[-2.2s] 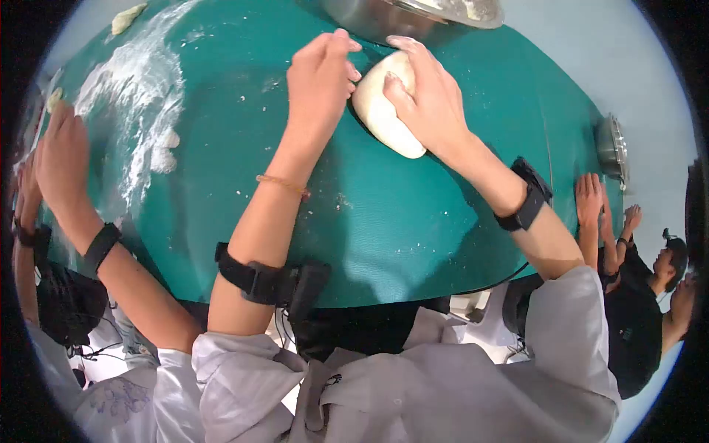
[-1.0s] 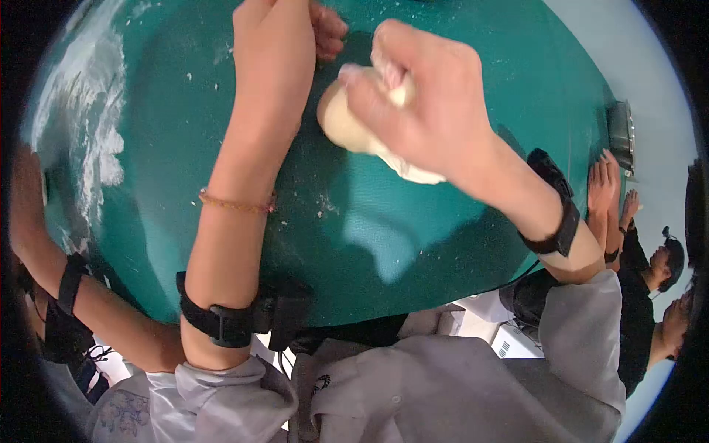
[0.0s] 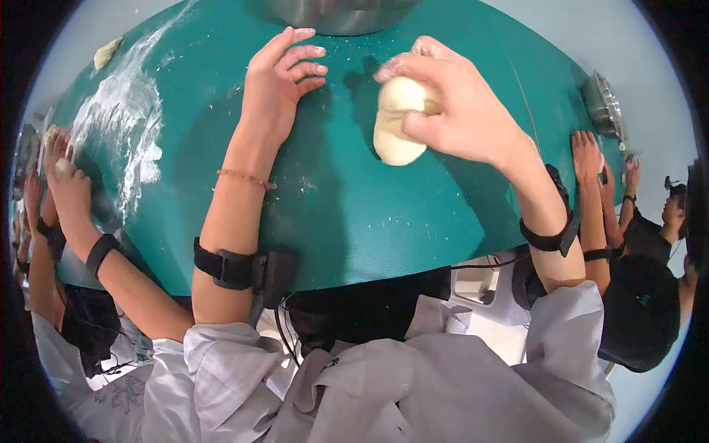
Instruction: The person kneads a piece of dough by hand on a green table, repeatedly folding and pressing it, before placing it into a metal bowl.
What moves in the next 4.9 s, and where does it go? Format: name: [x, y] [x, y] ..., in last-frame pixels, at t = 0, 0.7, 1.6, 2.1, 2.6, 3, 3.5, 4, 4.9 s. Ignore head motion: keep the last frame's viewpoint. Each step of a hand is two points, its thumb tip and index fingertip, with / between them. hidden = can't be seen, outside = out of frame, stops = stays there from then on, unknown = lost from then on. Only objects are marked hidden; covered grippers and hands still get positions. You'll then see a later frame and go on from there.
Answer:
large piece of pale dough: [401, 120] [340, 134] [374, 123] [329, 131] [364, 76] [390, 154] [358, 122] [385, 70] [336, 105]
left hand: [287, 31]/[311, 35] [259, 41]/[274, 38] [296, 33]/[312, 46] [286, 34]/[305, 48] [276, 31]/[299, 42] [281, 31]/[304, 43] [274, 36]/[298, 48] [366, 48]/[369, 41] [296, 49]/[302, 48]
right hand: [401, 121]/[395, 79] [299, 119]/[326, 117] [376, 136]/[378, 94] [312, 147]/[325, 120] [367, 42]/[359, 35] [396, 190]/[374, 138] [337, 103]/[355, 97] [397, 39]/[391, 52] [347, 154]/[333, 125]

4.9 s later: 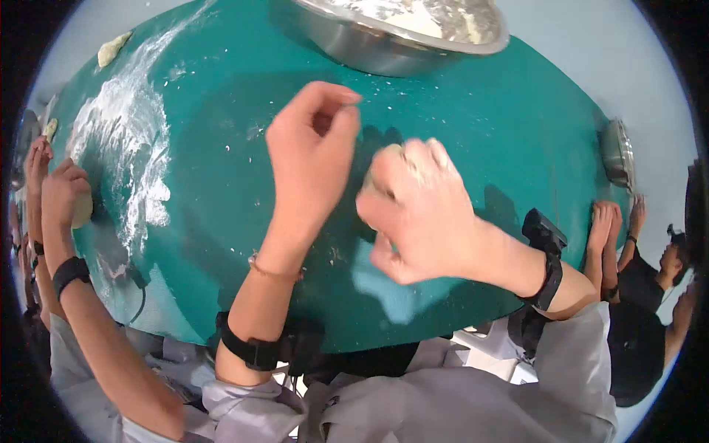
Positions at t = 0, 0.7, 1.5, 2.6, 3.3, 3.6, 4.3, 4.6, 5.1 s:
large piece of pale dough: [382, 183] [426, 188] [403, 151] [399, 240] [411, 162] [436, 213] [446, 310] [416, 301] [395, 214]
left hand: [340, 103]/[347, 100] [324, 73]/[380, 91] [323, 80]/[359, 101] [312, 87]/[353, 92] [411, 195]/[390, 143] [434, 222]/[439, 134] [376, 119]/[393, 117] [357, 103]/[370, 117] [363, 111]/[362, 131]
right hand: [388, 239]/[378, 209] [419, 176]/[434, 119] [398, 80]/[409, 107] [387, 212]/[411, 213] [435, 80]/[416, 106] [431, 168]/[438, 128] [444, 332]/[448, 307] [399, 302]/[426, 299] [360, 127]/[386, 139]

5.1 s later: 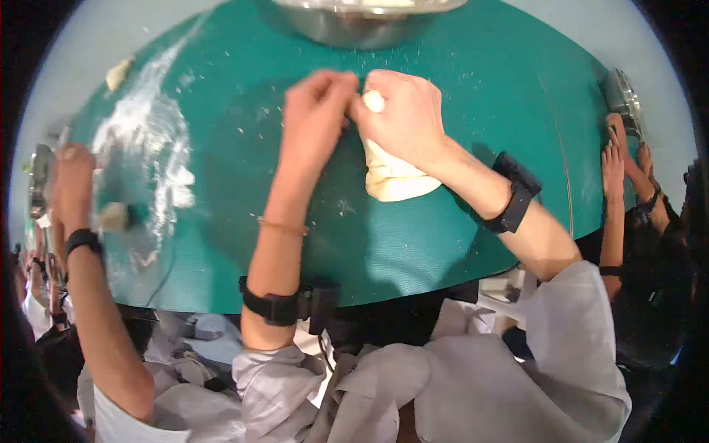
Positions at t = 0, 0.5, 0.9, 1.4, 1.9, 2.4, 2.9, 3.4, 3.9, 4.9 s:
large piece of pale dough: [395, 161] [443, 144] [400, 170] [372, 103] [405, 89] [426, 161] [391, 166] [391, 118] [408, 127] [443, 120]
left hand: [350, 74]/[354, 92] [421, 168]/[430, 103] [310, 78]/[328, 39] [319, 73]/[323, 59] [413, 130]/[391, 82] [392, 147]/[412, 123] [301, 76]/[308, 79] [376, 105]/[356, 68] [429, 138]/[396, 68] [303, 54]/[355, 41]
right hand: [350, 89]/[376, 97] [494, 108]/[471, 94] [398, 206]/[395, 156] [357, 61]/[377, 66] [419, 86]/[424, 55] [393, 108]/[404, 106] [356, 119]/[371, 119] [379, 50]/[391, 60] [414, 160]/[425, 107] [479, 78]/[469, 69]

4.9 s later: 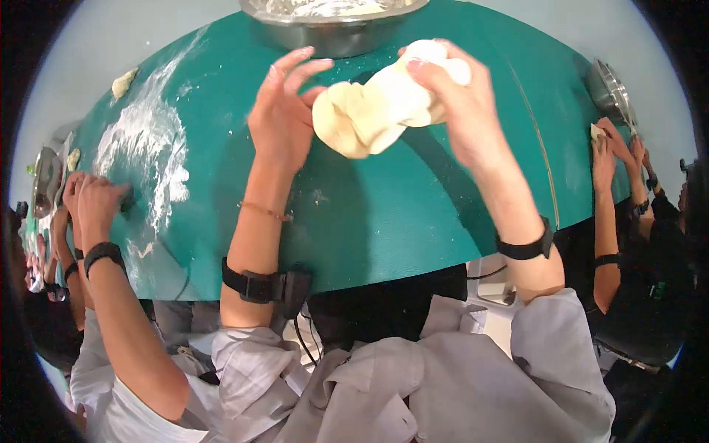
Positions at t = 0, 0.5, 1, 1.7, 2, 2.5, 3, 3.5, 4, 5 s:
large piece of pale dough: [382, 104] [339, 191] [335, 174] [328, 146] [360, 159] [383, 141] [379, 153] [334, 177] [359, 139] [389, 149]
left hand: [268, 63]/[313, 50] [268, 71]/[296, 68] [226, 85]/[251, 78] [292, 63]/[319, 68] [278, 61]/[307, 67] [281, 61]/[308, 68] [299, 69]/[312, 70] [298, 73]/[310, 84] [289, 68]/[303, 78] [385, 83]/[375, 103]
right hand: [406, 63]/[404, 59] [354, 241]/[372, 226] [253, 219]/[297, 205] [359, 134]/[351, 101] [366, 153]/[377, 99] [383, 136]/[405, 112] [368, 179]/[383, 130] [338, 193]/[350, 186] [313, 85]/[327, 93] [389, 103]/[396, 120]

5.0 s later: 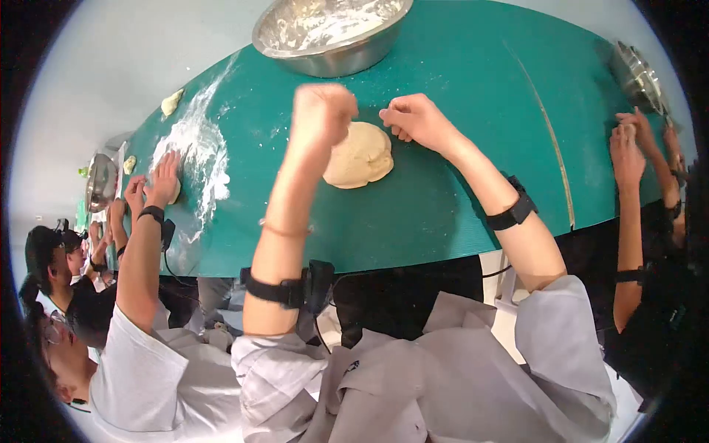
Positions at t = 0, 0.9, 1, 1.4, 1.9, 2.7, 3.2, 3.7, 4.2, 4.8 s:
large piece of pale dough: [358, 155] [354, 160] [354, 163] [367, 161] [361, 142] [369, 163] [379, 176] [365, 146] [381, 182] [390, 174]
left hand: [350, 102]/[341, 120] [338, 133]/[328, 123] [353, 153]/[339, 126] [367, 173]/[357, 146] [360, 134]/[345, 118] [356, 186]/[352, 134] [376, 201]/[368, 163] [369, 152]/[353, 136] [378, 181]/[371, 154] [383, 192]/[367, 152]
right hand: [379, 113]/[390, 127] [345, 164]/[370, 128] [347, 165]/[367, 125] [379, 163]/[364, 124] [365, 123]/[363, 109] [372, 148]/[371, 117] [396, 191]/[386, 164] [379, 138]/[376, 126] [390, 176]/[367, 152] [397, 94]/[360, 95]

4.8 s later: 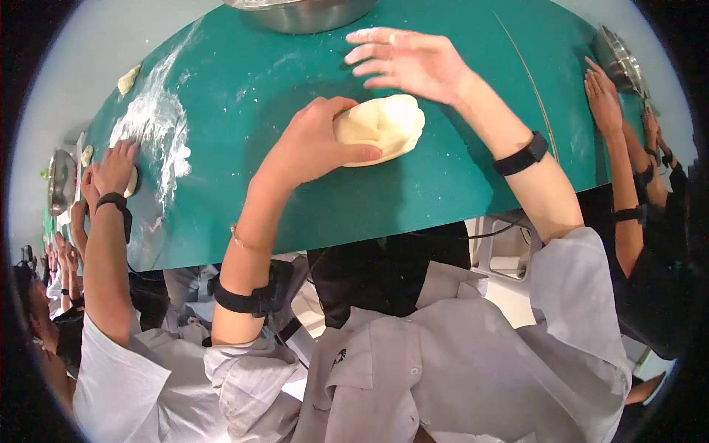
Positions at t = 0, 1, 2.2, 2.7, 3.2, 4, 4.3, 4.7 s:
large piece of pale dough: [379, 130] [359, 109] [365, 114] [362, 104] [363, 105] [376, 92] [368, 98] [368, 89]
left hand: [372, 150]/[350, 107] [359, 117]/[342, 93] [358, 114]/[344, 97] [351, 95]/[337, 87] [331, 116]/[325, 100] [369, 45]/[357, 39] [396, 40]/[371, 67] [374, 38]/[361, 47]
right hand: [395, 37]/[347, 42] [369, 108]/[370, 86] [366, 110]/[364, 86] [364, 89]/[357, 77] [378, 86]/[394, 86] [382, 68]/[379, 78] [400, 29]/[401, 40] [369, 24]/[374, 34]

